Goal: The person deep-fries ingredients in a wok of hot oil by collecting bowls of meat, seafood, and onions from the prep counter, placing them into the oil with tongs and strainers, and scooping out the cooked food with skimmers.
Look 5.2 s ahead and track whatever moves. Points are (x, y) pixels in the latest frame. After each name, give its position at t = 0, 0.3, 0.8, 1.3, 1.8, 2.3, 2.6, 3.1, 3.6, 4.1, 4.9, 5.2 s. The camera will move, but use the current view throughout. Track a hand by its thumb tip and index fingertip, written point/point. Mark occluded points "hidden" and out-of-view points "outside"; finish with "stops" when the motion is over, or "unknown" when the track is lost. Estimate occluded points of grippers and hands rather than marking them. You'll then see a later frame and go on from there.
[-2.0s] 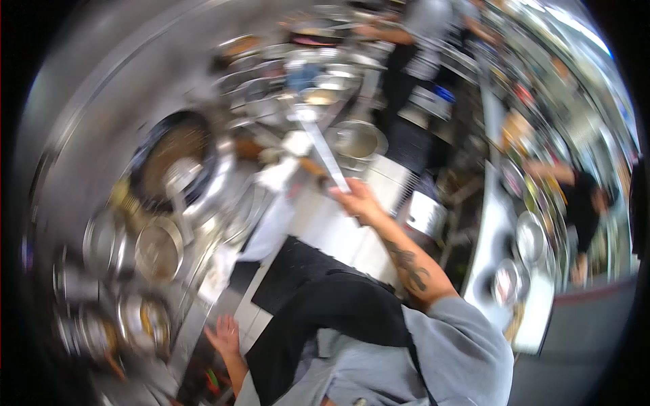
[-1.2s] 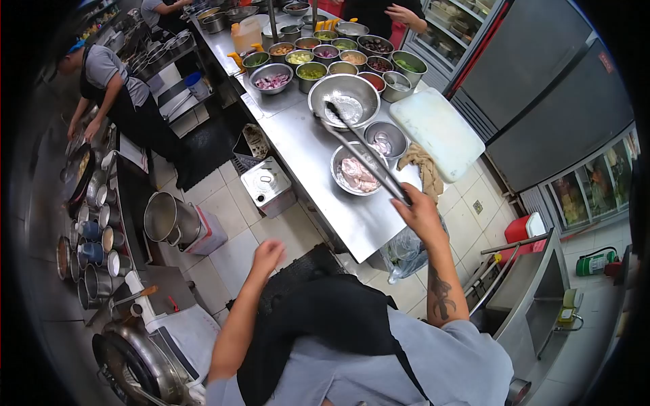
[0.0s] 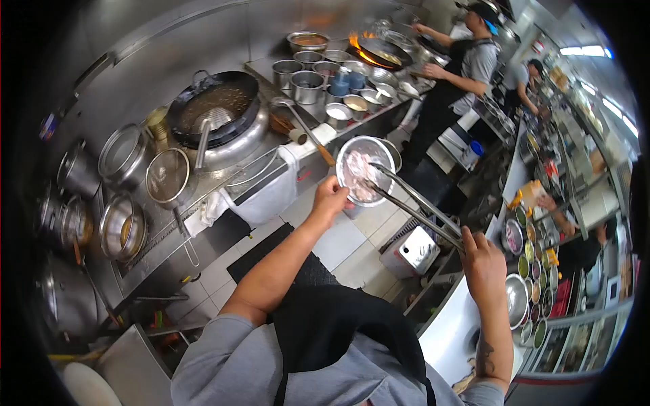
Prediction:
long metal tongs: (416, 205) (333, 145) (283, 112) (298, 83) (268, 80) (230, 52) (206, 86) (191, 95) (253, 85) (208, 68) (216, 74) (251, 85)
small flour-dusted steel bowl: (366, 171) (284, 127) (253, 120) (247, 97) (227, 114) (173, 123) (155, 124) (155, 130) (154, 136) (155, 135) (159, 141) (158, 147)
floured meat piece: hidden hidden (222, 103) (242, 77) (234, 84) (214, 86) hidden hidden hidden hidden hidden hidden
floured meat piece: hidden hidden hidden hidden hidden hidden hidden (155, 121) (226, 93) (198, 87) hidden hidden
floured meat piece: hidden hidden hidden hidden hidden hidden hidden hidden hidden hidden (177, 87) (225, 89)
left hand: (348, 188)/(349, 187) (277, 151)/(277, 151) (246, 142)/(246, 142) (243, 118)/(242, 118) (227, 139)/(226, 139) (180, 148)/(178, 147) (166, 147)/(165, 147) (164, 149)/(163, 150) (162, 157)/(161, 158) (165, 157)/(163, 159) (166, 161)/(166, 162) (166, 169)/(164, 167)
right hand: (468, 258)/(469, 231) (412, 180)/(398, 150) (351, 132)/(339, 110) (350, 94)/(346, 80) (297, 82)/(297, 78) (266, 53)/(264, 43) (253, 71)/(247, 62) (238, 75)/(228, 68) (278, 77)/(278, 75) (246, 65)/(243, 55) (253, 70)/(251, 64) (274, 87)/(275, 83)

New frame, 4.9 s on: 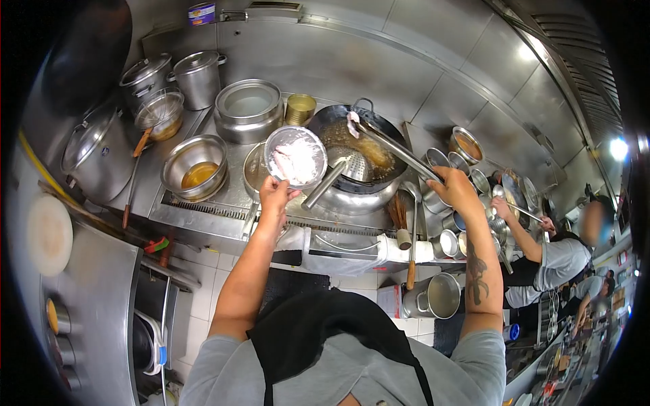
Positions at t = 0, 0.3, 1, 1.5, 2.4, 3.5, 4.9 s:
long metal tongs: (398, 150) (408, 169) (409, 163) (409, 123) (351, 157) (371, 115) (359, 125)
small flour-dusted steel bowl: (296, 157) (291, 162) (289, 164) (286, 163) (284, 159) (271, 157) (261, 168)
floured meat piece: (353, 124) (384, 151) (388, 149) (370, 148) hidden hidden hidden
left hand: (287, 179)/(286, 180) (281, 185)/(280, 181) (278, 190)/(278, 184) (276, 187)/(274, 186) (274, 185)/(274, 179) (264, 183)/(263, 179) (255, 190)/(251, 192)
right hand: (432, 184)/(434, 173) (425, 190)/(428, 186) (425, 184)/(429, 182) (432, 158)/(439, 149) (398, 182)/(397, 168) (410, 146)/(414, 132) (377, 144)/(384, 137)

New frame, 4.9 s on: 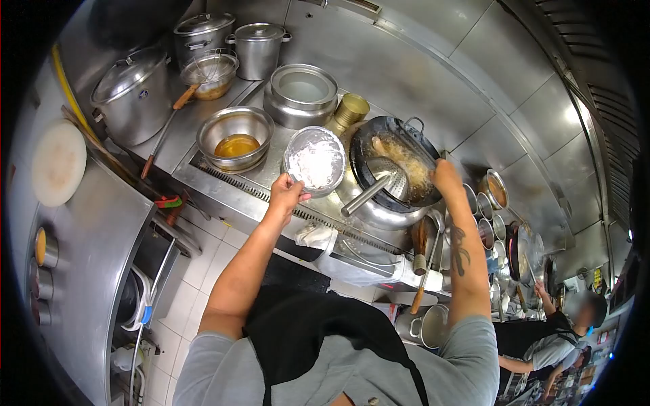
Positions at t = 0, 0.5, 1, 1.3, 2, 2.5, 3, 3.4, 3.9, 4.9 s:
long metal tongs: (418, 148) (389, 170) (392, 184) (393, 182) (433, 165) (448, 133) (389, 173) (399, 179) (450, 181) (477, 185)
small flour-dusted steel bowl: (315, 161) (329, 143) (328, 143) (330, 149) (323, 160) (313, 160) (336, 143) (333, 146) (330, 155) (327, 158)
floured meat piece: hidden hidden (339, 160) (340, 157) (407, 150) hidden hidden hidden hidden hidden
floured meat piece: hidden hidden hidden hidden hidden hidden (325, 142) (339, 150) (407, 143) hidden
left hand: (303, 182)/(299, 183) (316, 171)/(310, 176) (319, 170)/(313, 174) (322, 174)/(315, 177) (315, 182)/(310, 182) (304, 183)/(301, 183) (327, 173)/(321, 175) (327, 172)/(322, 175) (322, 177)/(317, 178) (314, 180)/(312, 180)
right hand: (431, 172)/(438, 167) (433, 208)/(436, 189) (439, 213)/(438, 202) (436, 211)/(436, 196) (456, 184)/(457, 180) (469, 166)/(475, 159) (433, 212)/(436, 197) (439, 212)/(440, 200) (474, 216)/(476, 210) (485, 213)/(491, 209)

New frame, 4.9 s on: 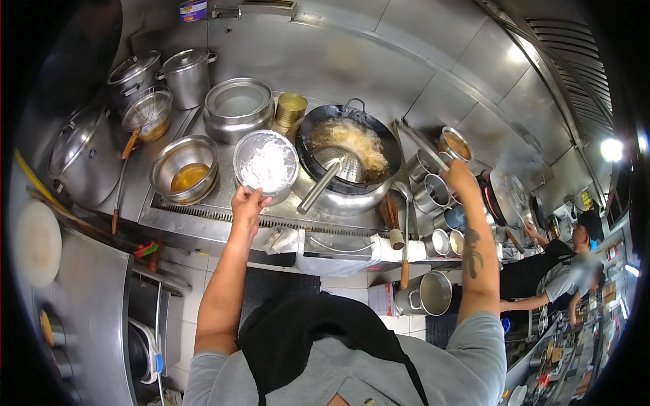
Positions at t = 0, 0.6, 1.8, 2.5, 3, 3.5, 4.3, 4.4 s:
long metal tongs: (426, 145) (325, 163) (352, 143) (397, 147) (419, 234) (419, 233) hidden hidden
small flour-dusted steel bowl: (266, 163) (270, 152) (253, 162) (254, 166) (291, 183) (367, 219) outside outside
floured meat piece: hidden (258, 148) (313, 128) hidden hidden hidden hidden hidden
left hand: (260, 189)/(257, 189) (270, 180)/(266, 184) (257, 186)/(253, 186) (242, 193)/(239, 187) (269, 212)/(267, 204) (339, 240)/(338, 233) (402, 401)/(402, 400) outside
right hand: (442, 170)/(448, 164) (370, 186)/(370, 170) (374, 158)/(378, 151) (411, 177)/(418, 176) (430, 256)/(430, 257) (424, 261)/(431, 255) (344, 400)/(355, 399) outside

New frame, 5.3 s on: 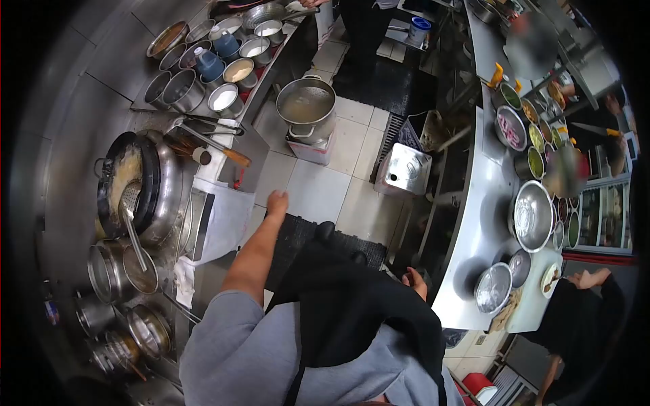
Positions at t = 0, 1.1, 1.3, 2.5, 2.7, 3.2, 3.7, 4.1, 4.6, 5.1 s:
wire mesh strainer: (140, 269) (140, 269) (140, 269) (140, 269) (140, 269) (140, 270) (75, 254) (67, 233) (75, 183) (110, 176)
left hand: (286, 192)/(279, 193) (246, 229)/(249, 228) (226, 243)/(229, 244) (239, 308)/(237, 305) (239, 319)/(234, 314) (196, 335)/(199, 328) (197, 350)/(199, 342) (204, 356)/(205, 349) (181, 329)/(178, 322) (141, 261)/(131, 256)
right hand: (404, 278)/(408, 269) (380, 260)/(385, 248) (382, 261)/(385, 250) (220, 316)/(211, 309) (178, 328)/(170, 320) (194, 324)/(196, 318) (126, 304)/(117, 299) (113, 296)/(111, 292) (107, 233)/(109, 231) (138, 168)/(142, 164)

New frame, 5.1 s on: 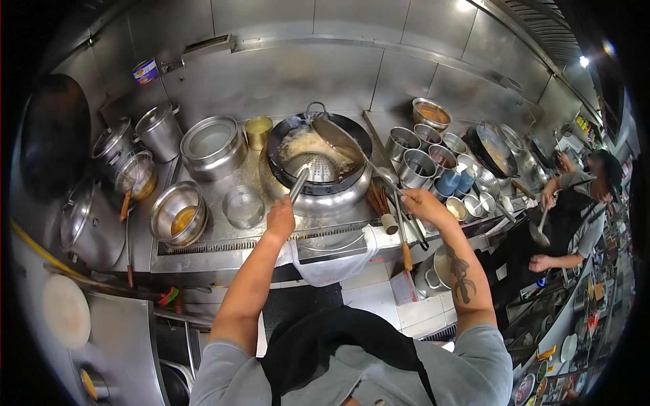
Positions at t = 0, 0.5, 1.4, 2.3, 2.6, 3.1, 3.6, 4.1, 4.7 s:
wire mesh strainer: (337, 138) (320, 154) (330, 152) (326, 157) (324, 156) (336, 135) (323, 113) (348, 112) (339, 146)
perforated steel skimmer: (312, 168) (310, 171) (314, 164) (306, 131) (296, 124) (285, 137) (301, 145) (273, 146) (233, 197)
batch of pale fried pieces: hidden hidden (315, 166) (304, 163) (307, 158) (319, 136) (298, 144) (266, 145) (228, 194)
left hand: (288, 213)/(286, 198) (286, 206)/(283, 196) (284, 188)/(281, 191) (285, 187)/(283, 190) (285, 182)/(283, 184) (283, 179)/(282, 184) (295, 181)/(299, 185) (264, 187)/(271, 190) (226, 247)/(233, 245)
right hand: (405, 200)/(404, 199) (385, 178)/(387, 177) (379, 191)/(376, 193) (367, 199)/(360, 199) (370, 198)/(362, 199) (377, 188)/(371, 189) (359, 194)/(355, 191) (372, 178)/(369, 177) (364, 185)/(359, 186)

